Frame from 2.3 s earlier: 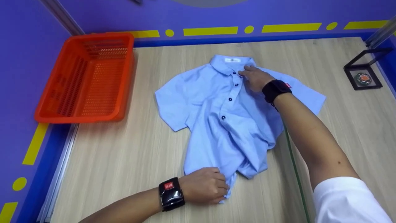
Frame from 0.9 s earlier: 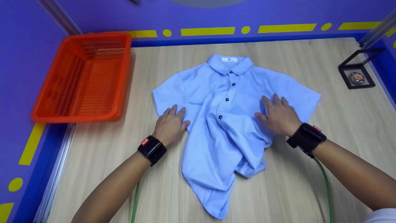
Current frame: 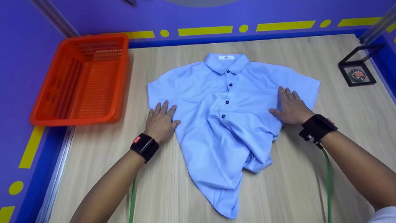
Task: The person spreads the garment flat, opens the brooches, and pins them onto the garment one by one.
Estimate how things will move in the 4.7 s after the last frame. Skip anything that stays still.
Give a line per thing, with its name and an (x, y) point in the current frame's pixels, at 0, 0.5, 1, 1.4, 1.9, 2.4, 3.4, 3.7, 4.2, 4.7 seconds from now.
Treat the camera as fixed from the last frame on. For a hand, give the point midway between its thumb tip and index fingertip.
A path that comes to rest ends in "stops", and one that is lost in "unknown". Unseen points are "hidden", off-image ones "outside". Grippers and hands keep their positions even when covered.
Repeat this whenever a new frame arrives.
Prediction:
left hand: (180, 115) (176, 113) (177, 112) (200, 132) (216, 154) (215, 153) unknown
right hand: (277, 101) (281, 99) (287, 97) (297, 107) (285, 142) (275, 153) (291, 166) (298, 166) (313, 178) (315, 177)

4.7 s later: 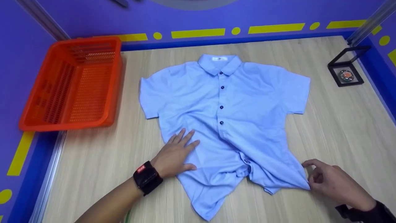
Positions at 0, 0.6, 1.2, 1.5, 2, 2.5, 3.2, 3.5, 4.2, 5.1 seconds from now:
left hand: (200, 156) (207, 173) (207, 183) (204, 185) (200, 190) unknown
right hand: (308, 176) (293, 123) (269, 110) (269, 109) (269, 106) (270, 104) (272, 103) (270, 119) (284, 166) (287, 140)

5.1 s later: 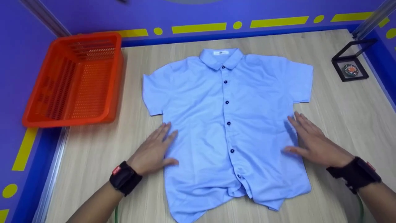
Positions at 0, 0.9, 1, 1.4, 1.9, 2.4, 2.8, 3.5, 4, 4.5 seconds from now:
light blue button-up shirt: (228, 124) (228, 121) (228, 120) (226, 113) stops
left hand: (180, 148) (170, 98) (170, 96) (168, 90) (154, 77) (150, 69) (146, 75) (192, 112) (210, 183) (208, 188)
right hand: (289, 135) (281, 95) (281, 93) (280, 87) (279, 87) unknown

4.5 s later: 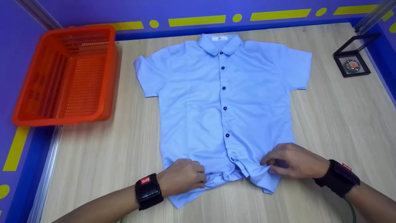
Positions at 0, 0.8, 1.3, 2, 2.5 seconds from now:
left hand: (206, 187) (197, 171) (189, 156) (185, 115) (202, 77)
right hand: (269, 171) (268, 165) (265, 145) (281, 118) (315, 86)

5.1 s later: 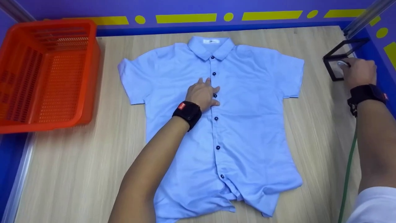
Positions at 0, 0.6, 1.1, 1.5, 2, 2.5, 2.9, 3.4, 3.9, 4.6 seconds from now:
round brooch with white back: (343, 64) (307, 58) (269, 64) (251, 74) (240, 84) (236, 85) (234, 87) (235, 86) (235, 88) (234, 90)
left hand: (222, 98) (222, 98) (222, 97) (222, 97) (230, 89) (233, 89) (232, 90) stops
right hand: (341, 63) (306, 60) (269, 67) (252, 75) (244, 83) (241, 83) (239, 84) (238, 85) (239, 86) (238, 88)

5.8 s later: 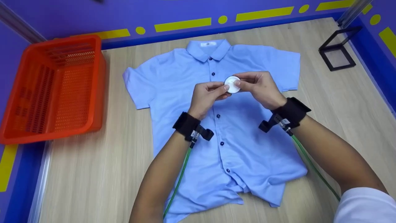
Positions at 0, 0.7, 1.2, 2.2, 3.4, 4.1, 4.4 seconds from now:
round brooch with white back: (233, 84) (247, 76) (253, 70) (253, 69) (246, 66) stops
left hand: (230, 88) (231, 71) (233, 74) (234, 77) (239, 71) stops
right hand: (236, 82) (250, 74) (255, 69) (254, 68) (246, 68) stops

